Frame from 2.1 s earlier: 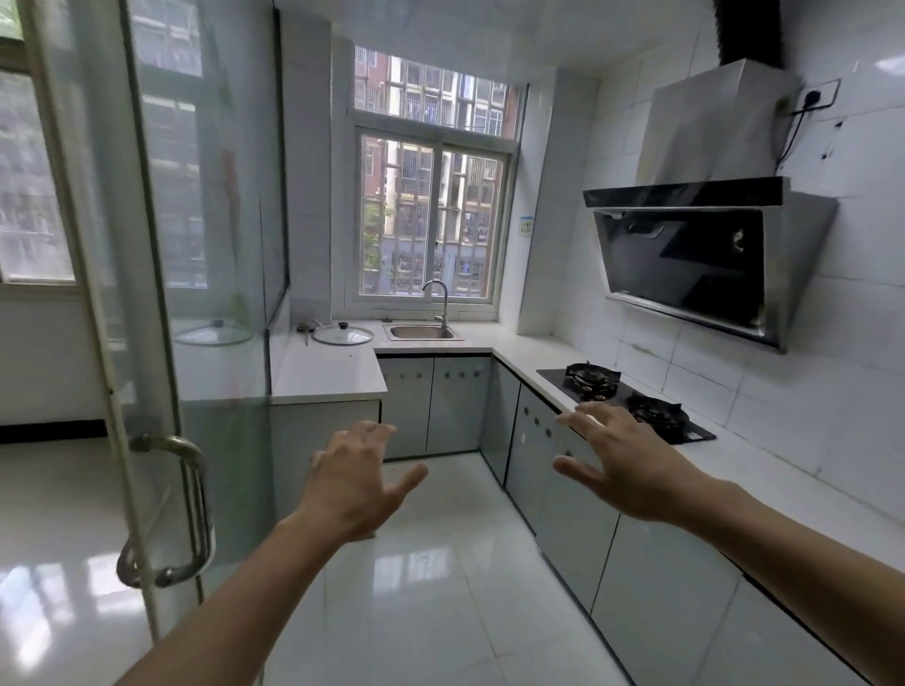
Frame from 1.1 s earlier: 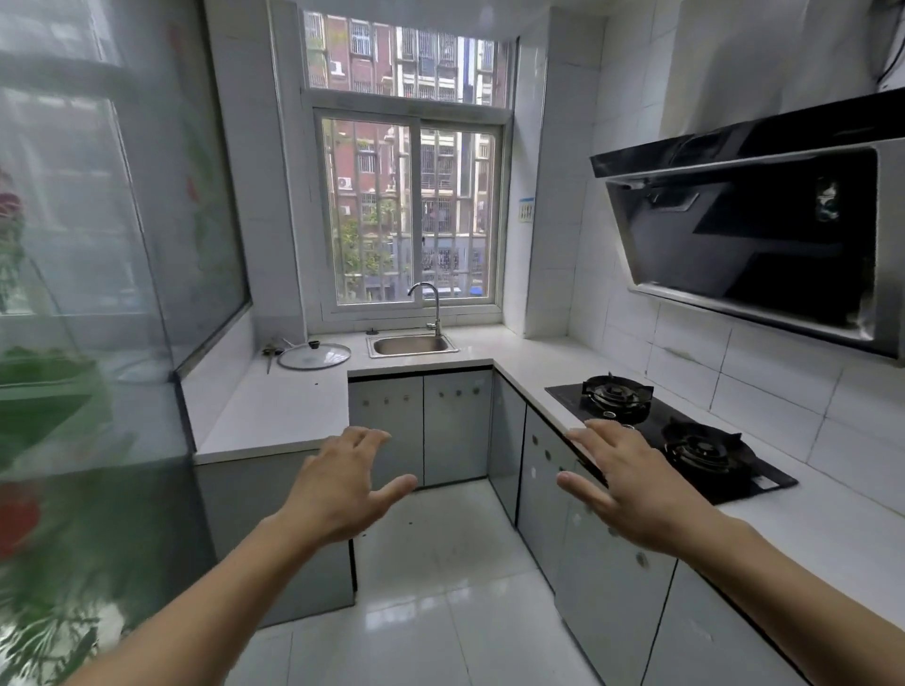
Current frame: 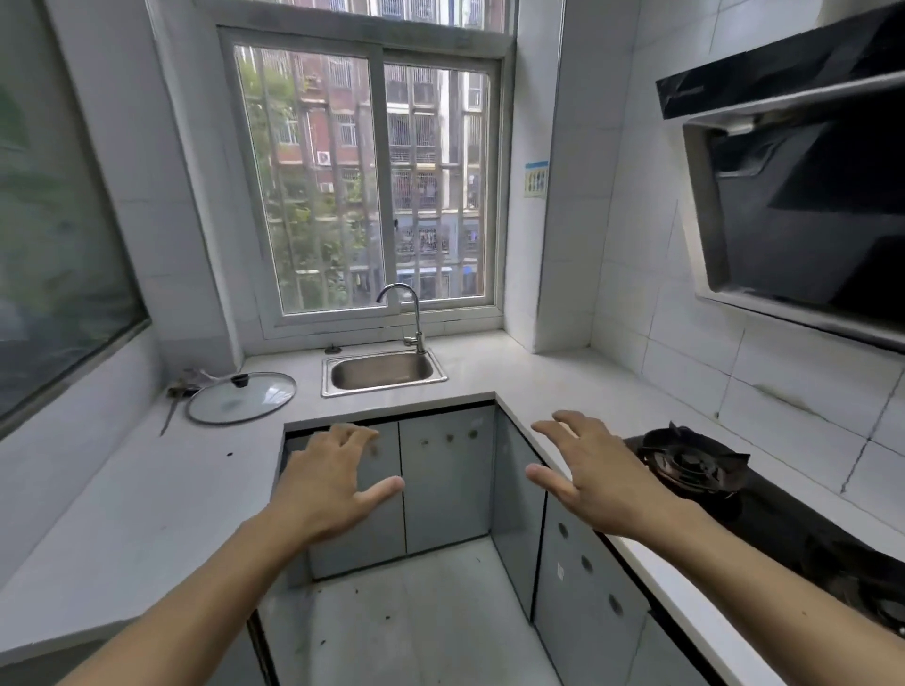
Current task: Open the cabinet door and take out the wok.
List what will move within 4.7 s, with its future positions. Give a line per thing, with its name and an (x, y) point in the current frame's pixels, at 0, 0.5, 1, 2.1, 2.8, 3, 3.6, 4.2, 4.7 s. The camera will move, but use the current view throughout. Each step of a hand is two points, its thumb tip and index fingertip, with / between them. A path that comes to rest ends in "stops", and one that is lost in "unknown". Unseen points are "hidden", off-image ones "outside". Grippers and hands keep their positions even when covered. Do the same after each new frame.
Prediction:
grey cabinet door with black frame: (280, 644) (280, 644) (280, 644) (280, 644) (280, 644) (280, 644) (280, 644) (279, 641) (282, 616)
left hand: (403, 478)/(378, 429) (408, 389)/(389, 371) (403, 349)/(386, 341) (304, 373)/(277, 378) (265, 419)/(238, 434) (271, 429)/(252, 448) (278, 489)/(289, 490) (267, 517)/(270, 518) (279, 518)/(281, 511)
right hand: (528, 463)/(533, 418) (469, 368)/(477, 355) (458, 345)/(462, 334) (350, 349)/(339, 344) (276, 390)/(253, 391) (277, 401)/(254, 403) (286, 449)/(261, 453) (290, 462)/(258, 465) (290, 461)/(259, 464)

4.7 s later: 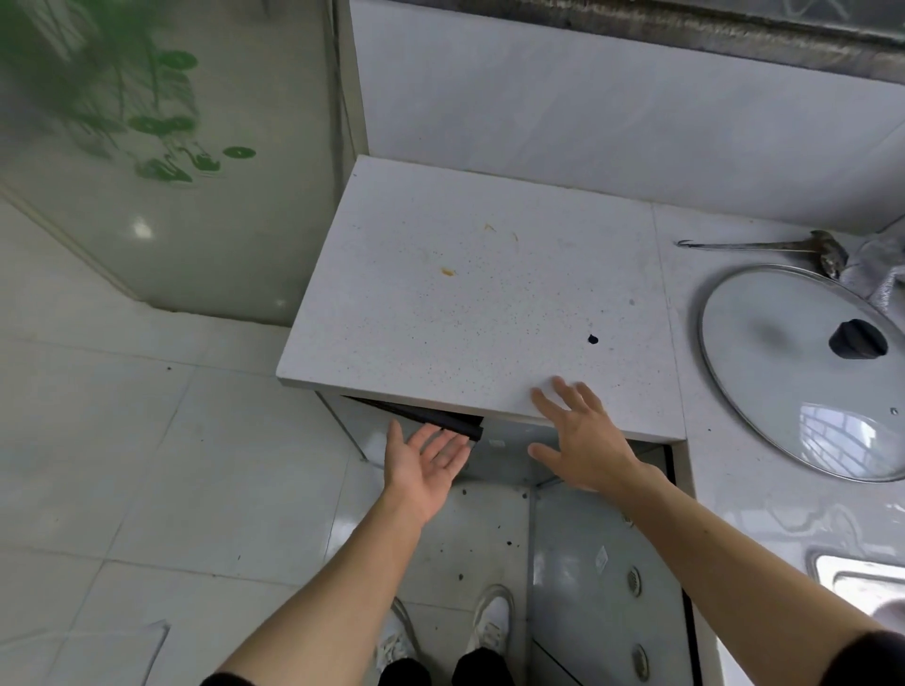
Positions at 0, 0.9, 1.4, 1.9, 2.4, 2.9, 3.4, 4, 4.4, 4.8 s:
grey cabinet door with black frame: (389, 436) (348, 472) (312, 468) (305, 466) (317, 499) stops
grey cabinet door with black frame: (516, 453) (516, 453) (516, 453) (516, 453) (516, 453) (543, 455) (537, 454) (537, 476) (554, 502) (569, 519)
left hand: (400, 416)/(443, 425) (360, 543)/(330, 492) (311, 544)/(279, 481) (324, 502)/(298, 461) (422, 427)/(435, 388) (411, 432)/(435, 394) (413, 432)/(438, 387) (403, 445)/(429, 404) stops
right hand: (530, 443)/(536, 385) (460, 446)/(476, 389) (459, 449)/(474, 391) (470, 451)/(480, 393) (529, 441)/(527, 450) (584, 432)/(528, 430) (579, 422)/(524, 420) (516, 470)/(524, 485) (541, 546)/(555, 546) (590, 594)/(597, 557)

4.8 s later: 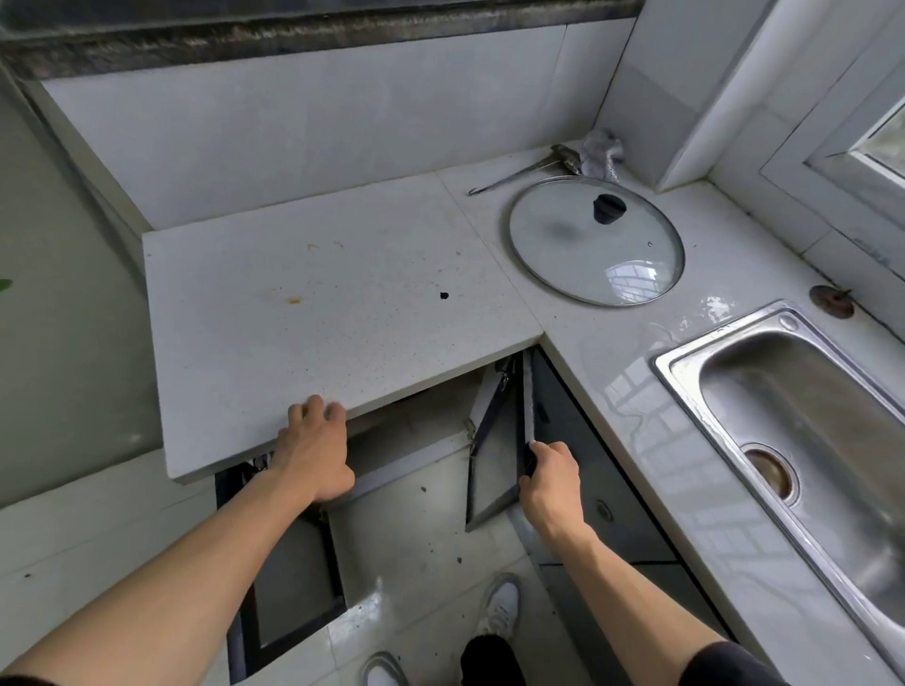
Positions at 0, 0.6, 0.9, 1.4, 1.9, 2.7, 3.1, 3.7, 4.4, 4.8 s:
grey cabinet door with black frame: (505, 446) (516, 444) (528, 442) (537, 433) stops
black wok with long handle: (404, 398) (404, 398) (404, 398) (404, 398) (404, 398) (404, 398) (404, 398) (403, 405) (415, 423) (419, 432)
left hand: (333, 468)/(337, 414) (337, 470)/(336, 415) (336, 472)/(336, 415) (344, 475)/(337, 416) (368, 489)/(344, 441) (358, 474)/(331, 453) (353, 441)/(335, 420) (333, 452)/(341, 431) (352, 468)/(355, 447) (348, 484)/(355, 467)
right hand: (537, 481)/(529, 452) (525, 499)/(561, 444) (526, 493)/(566, 452) (526, 476)/(549, 455) (502, 458)/(516, 429) (423, 437)/(427, 409) (408, 418)/(409, 398) (421, 412)/(423, 403) (437, 435)/(444, 422) (438, 437)/(446, 428)

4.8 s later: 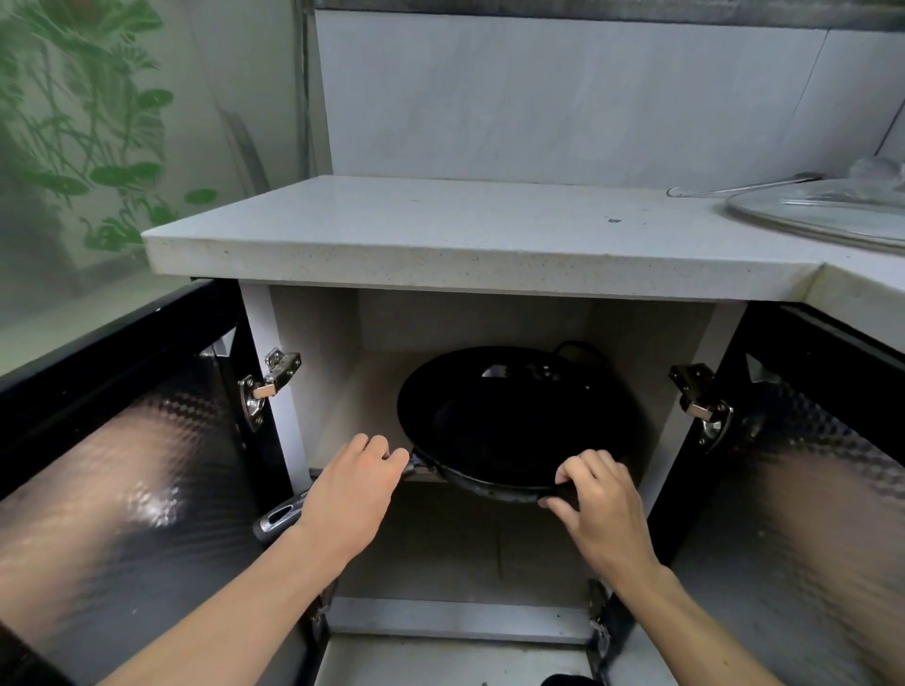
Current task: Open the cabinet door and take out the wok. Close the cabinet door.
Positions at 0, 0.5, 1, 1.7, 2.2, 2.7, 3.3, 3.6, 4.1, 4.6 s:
black wok with long handle: (515, 420) (504, 418) (506, 395) hidden hidden hidden outside outside (534, 28) (527, 85)
left hand: (370, 512)/(391, 481) (349, 502)/(388, 460) (274, 505)/(341, 456) unknown
right hand: (544, 508)/(564, 486) (540, 519)/(555, 496) (584, 543)/(604, 495) unknown

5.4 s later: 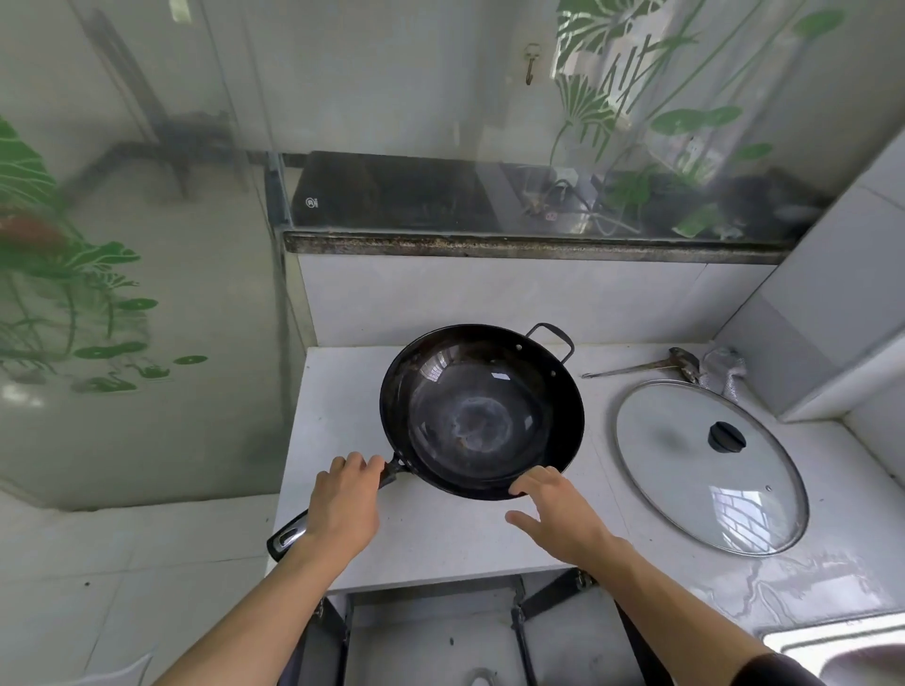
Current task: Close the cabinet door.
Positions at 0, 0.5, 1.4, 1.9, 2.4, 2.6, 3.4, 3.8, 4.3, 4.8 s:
grey cabinet door with black frame: (320, 651) (320, 651) (320, 651) (309, 657) (323, 662) (334, 665) (373, 616) (379, 604) stops
left hand: (367, 495)/(379, 466) (384, 521)/(383, 490) outside outside outside outside (368, 657)/(409, 657) (385, 613)/(423, 617) (388, 578)/(425, 585) (404, 574)/(425, 585)
right hand: (505, 508)/(509, 484) (537, 553)/(542, 513) (511, 640)/(504, 579) (510, 618)/(510, 553) (528, 613)/(515, 548) (541, 610)/(529, 549) (558, 597)/(525, 547) (557, 600)/(526, 544) (557, 594)/(526, 543) (547, 599)/(530, 543)

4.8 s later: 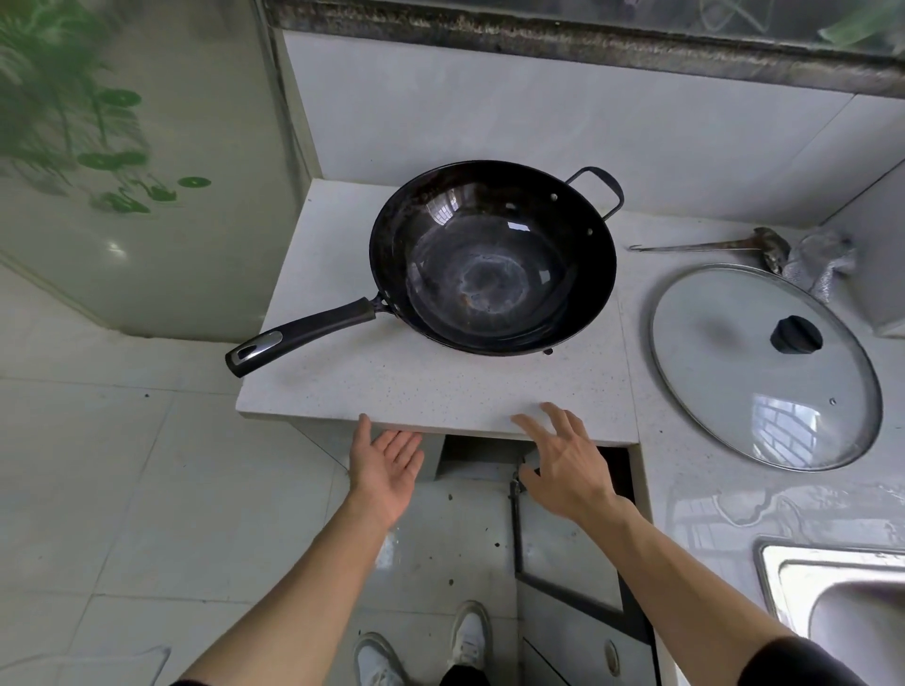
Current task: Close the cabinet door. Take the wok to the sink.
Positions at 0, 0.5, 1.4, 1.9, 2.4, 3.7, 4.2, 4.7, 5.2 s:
grey cabinet door with black frame: (573, 537) (573, 537) (578, 536) (579, 541) (570, 536) (501, 473) (512, 465) (514, 468) (495, 507)
left hand: (373, 413)/(401, 432) (428, 452)/(428, 403) (400, 469)/(424, 413) (402, 471)/(425, 412) (403, 468)/(427, 409) (382, 460)/(410, 410) (381, 461)/(411, 411) (381, 465)/(411, 410) (402, 446)/(402, 399)
right hand: (523, 465)/(518, 410) (566, 485)/(562, 444) (572, 634)/(632, 586) (565, 610)/(619, 588) (585, 605)/(622, 582) (504, 495)/(490, 480) (488, 477)/(486, 447) (495, 459)/(486, 438) (528, 451)/(519, 451)

